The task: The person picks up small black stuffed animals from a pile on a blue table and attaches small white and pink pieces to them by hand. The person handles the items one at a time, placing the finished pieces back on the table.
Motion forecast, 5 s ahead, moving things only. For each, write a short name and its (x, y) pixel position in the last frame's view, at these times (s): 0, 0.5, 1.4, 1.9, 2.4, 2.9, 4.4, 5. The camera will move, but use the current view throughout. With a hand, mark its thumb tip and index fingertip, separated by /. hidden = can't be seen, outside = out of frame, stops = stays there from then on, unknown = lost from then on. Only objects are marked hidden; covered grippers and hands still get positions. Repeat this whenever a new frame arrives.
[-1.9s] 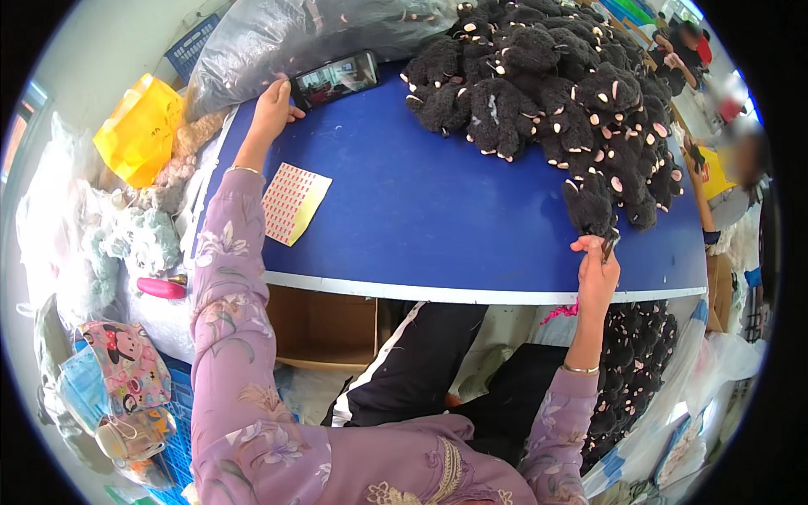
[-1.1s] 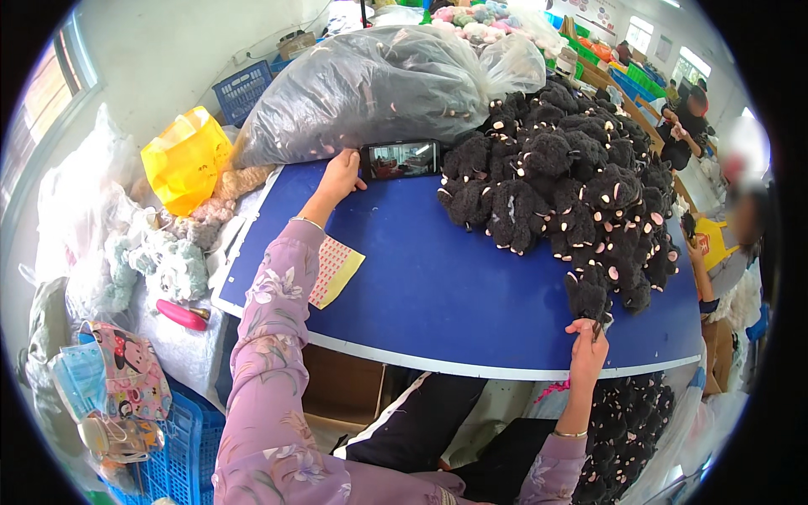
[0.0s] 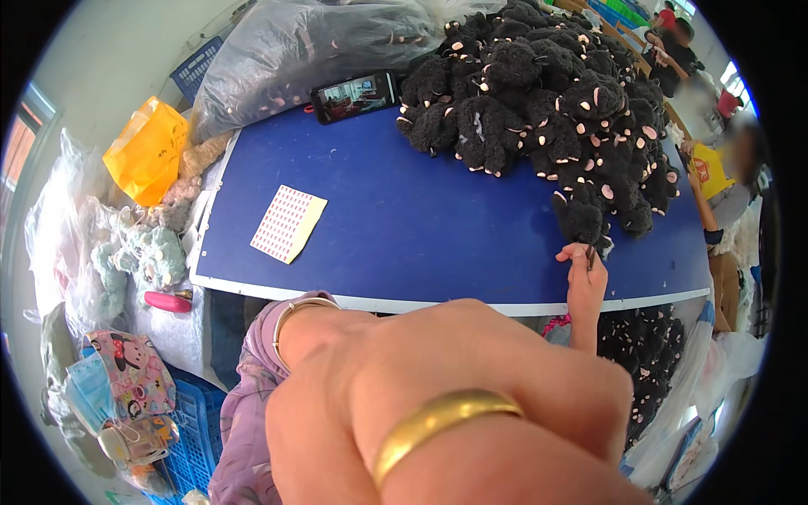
thread snips with pink cord: (591, 256) (580, 246) (557, 332) (573, 261) (580, 272) (618, 230) (617, 253) (637, 235)
black plush animal: (487, 133) (487, 133) (537, 181) (570, 188) (558, 205) (547, 209) (550, 231) (601, 208)
black plush animal: (431, 128) (431, 128) (481, 182) (511, 270) stops
left hand: outside (478, 126)/(476, 109) (536, 219)/(539, 197) (551, 232)/(547, 180) (559, 238)/(555, 199) (530, 198)/(533, 184) (529, 218)/(538, 201) (540, 241)/(542, 220)
right hand: (579, 247)/(566, 252) (569, 238)/(557, 245) (540, 235)/(561, 202) (601, 216)/(590, 215) (589, 212)/(578, 213) (601, 214)/(589, 224) (598, 251)/(599, 239) (620, 217)/(613, 207)

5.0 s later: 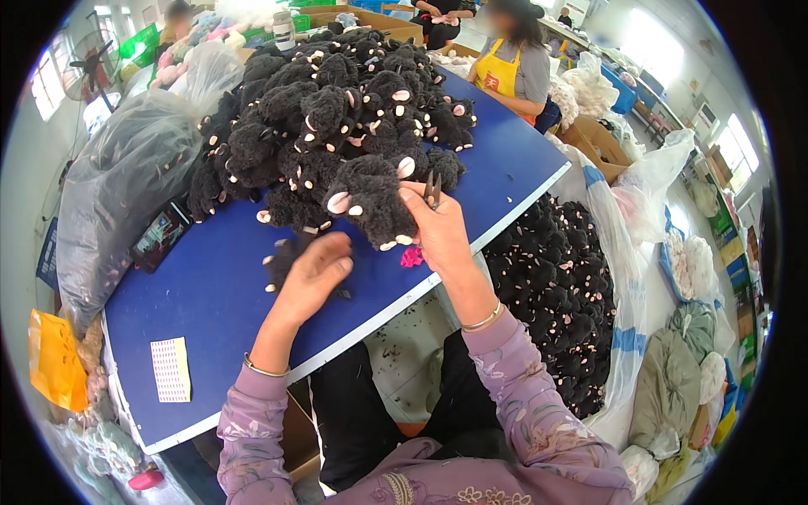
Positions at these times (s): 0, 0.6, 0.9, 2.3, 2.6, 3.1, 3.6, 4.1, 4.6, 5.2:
thread snips with pink cord: (433, 192) (386, 225) (402, 206) (442, 241) (444, 214) (357, 244) (381, 224) (372, 225) (377, 225) (393, 213)
black plush animal: (375, 199) (333, 233) (338, 226) (415, 197) hidden hidden hidden hidden hidden hidden
black plush animal: (287, 263) (287, 263) (287, 263) (287, 263) (287, 262) (333, 270) (341, 255) (347, 251) (354, 260) (363, 259)
left hand: (346, 263)/(345, 241) (336, 249)/(338, 246) (329, 242)/(335, 243) (289, 227)/(299, 227) (289, 249)/(265, 228) (300, 234)/(300, 236) (296, 228)/(299, 237) (309, 229)/(312, 237) (333, 245)/(336, 253) (345, 252)/(351, 252)
right hand: (404, 191)/(396, 186) (362, 237)/(367, 234) (373, 215)/(375, 212) (446, 196)/(447, 181) (447, 181)/(426, 189) (337, 252)/(343, 255) (359, 227)/(369, 246) (351, 228)/(363, 240) (354, 233)/(355, 235) (371, 218)/(371, 224)

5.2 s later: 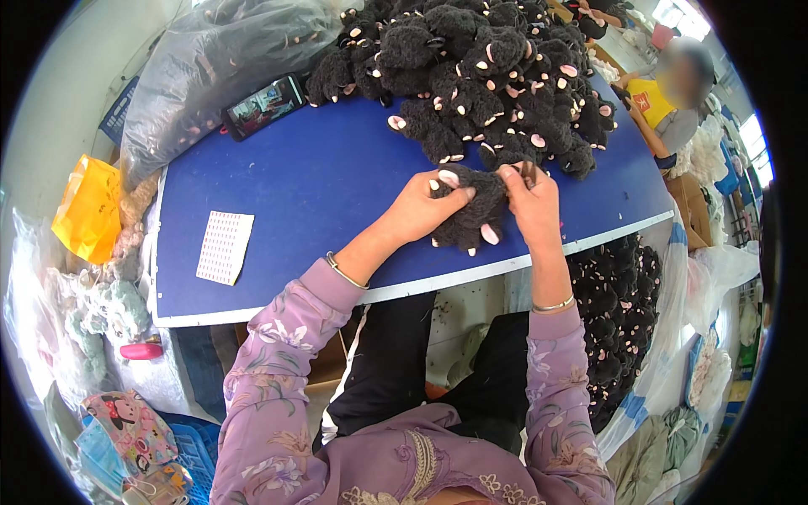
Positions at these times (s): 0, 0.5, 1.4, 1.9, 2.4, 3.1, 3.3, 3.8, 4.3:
thread snips with pink cord: (528, 175) (528, 191) (560, 211) (543, 174) (489, 198) (468, 203) (469, 206) (528, 174) (630, 202)
black plush animal: (468, 207) (455, 189) (450, 179) (446, 164) (432, 160) (416, 151) (423, 153) (460, 168) (638, 129)
left hand: (472, 192)/(475, 194) (441, 157)/(456, 161) (425, 144)/(443, 152) (453, 165)/(460, 158) (447, 158)/(447, 146) (439, 151)/(435, 139) (443, 154)/(439, 143) (474, 171)/(476, 160) (432, 136)/(460, 153)
right hand: (505, 170)/(501, 176) (530, 153)/(511, 166) (544, 171)/(540, 185) (521, 164)/(517, 170) (465, 192)/(479, 181) (452, 198)/(460, 186) (453, 202)/(465, 198) (497, 167)/(504, 163) (647, 174)/(622, 158)

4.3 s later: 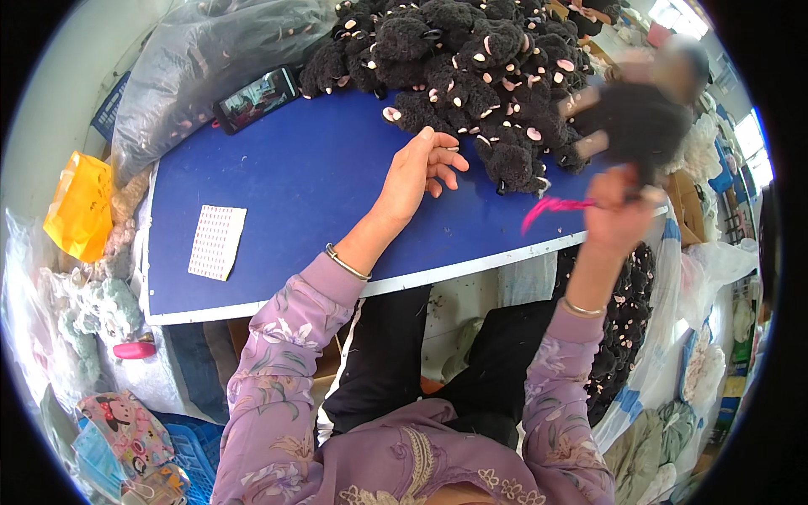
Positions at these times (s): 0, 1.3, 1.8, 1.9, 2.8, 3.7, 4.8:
thread snips with pink cord: (625, 196) (509, 178) (526, 175) (510, 184) (498, 190) (511, 184) (557, 164)
black plush animal: (511, 160) (461, 165) (474, 175) (470, 181) (457, 162) (447, 154) (461, 178)
left hand: (426, 129)/(454, 146) (464, 165)/(468, 158) (448, 152)/(457, 154) (457, 161)/(465, 163) (462, 163)/(457, 149) (441, 148)/(431, 152) (447, 164)/(453, 171)
right hand: (642, 168)/(618, 152) (485, 178)/(485, 165) (499, 176)/(494, 162) (491, 184)/(486, 168) (474, 188)/(481, 177) (480, 176)/(487, 165) (530, 154)/(520, 158)

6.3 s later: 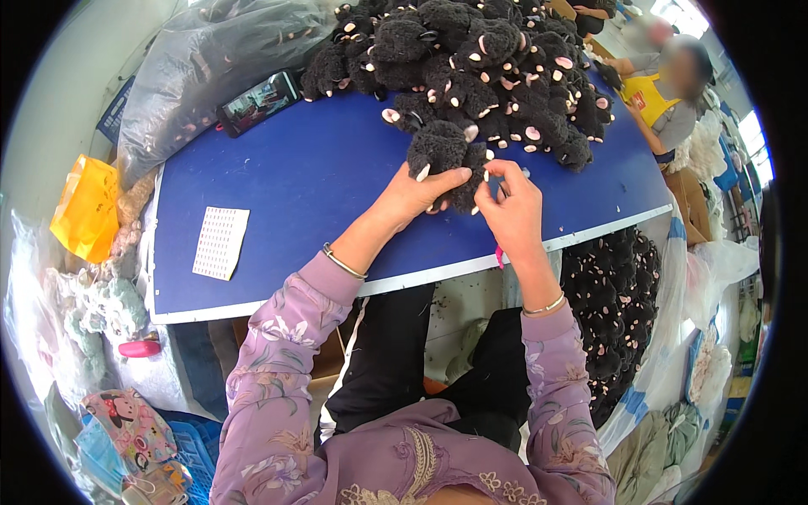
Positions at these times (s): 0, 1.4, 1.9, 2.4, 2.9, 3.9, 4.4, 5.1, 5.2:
thread snips with pink cord: (501, 189) (472, 207) (527, 209) (527, 175) (554, 157) (512, 174) (468, 256) (535, 177) (520, 176)
black plush animal: (447, 162) (428, 151) (488, 144) hidden hidden hidden hidden hidden hidden
black plush animal: (544, 124) (544, 124) (544, 124) (544, 124) (537, 123) (456, 167) (433, 149) (468, 161) (474, 168)
white stuffing tuft: (524, 173) (524, 173) (522, 177) (520, 181) (500, 180) (500, 180) (456, 279) hidden hidden
left hand: (464, 173)/(460, 172) (434, 151)/(432, 150) (472, 169)/(469, 155) (471, 173)/(468, 175) (467, 172)/(465, 177) (463, 183)/(461, 158) (432, 151)/(437, 147) (452, 176)/(460, 169) (457, 177)/(462, 175)
right hand: (483, 184)/(490, 170) (456, 200)/(470, 192) (537, 158)/(528, 156) (511, 174)/(522, 168) (533, 146)/(545, 145) (481, 185)/(480, 184) (455, 266)/(459, 264) (512, 173)/(510, 164) (494, 179)/(492, 170)

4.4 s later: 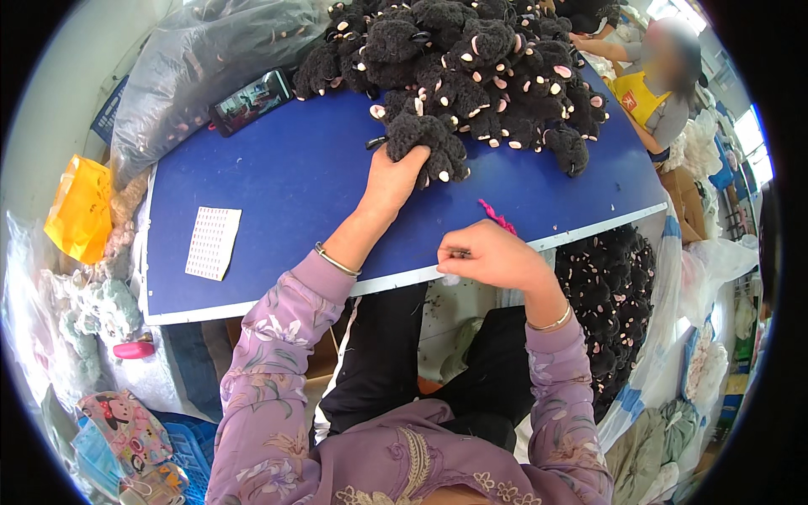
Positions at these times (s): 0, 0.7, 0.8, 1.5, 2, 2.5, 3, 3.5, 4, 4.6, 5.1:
thread snips with pink cord: (461, 255) (529, 175) (514, 174) (515, 179) (531, 164) (511, 177) (545, 188) (494, 259) (528, 178) (522, 181) (591, 173)
black plush animal: (425, 146) (468, 158) (476, 164) (457, 156) (470, 159) (452, 148) (437, 143) (437, 144) (476, 179) (480, 159) (562, 138)
left hand: (425, 149)/(430, 145) (445, 174)/(452, 167) (450, 175)/(455, 173) (417, 141)/(428, 146) (429, 146)/(439, 151) (421, 139)/(432, 145) (401, 129)/(418, 138) (400, 128)/(417, 138) (441, 158)/(451, 155) (453, 158)/(451, 149) (425, 142)/(426, 132)
right hand: (448, 265)/(452, 263) (506, 170)/(503, 162) (487, 177)/(485, 168) (488, 181)/(491, 162) (509, 161)/(512, 169) (479, 175)/(485, 170) (507, 181)/(505, 168) (473, 276)/(463, 272) (501, 173)/(502, 163) (488, 168)/(499, 174) (577, 165)/(572, 153)

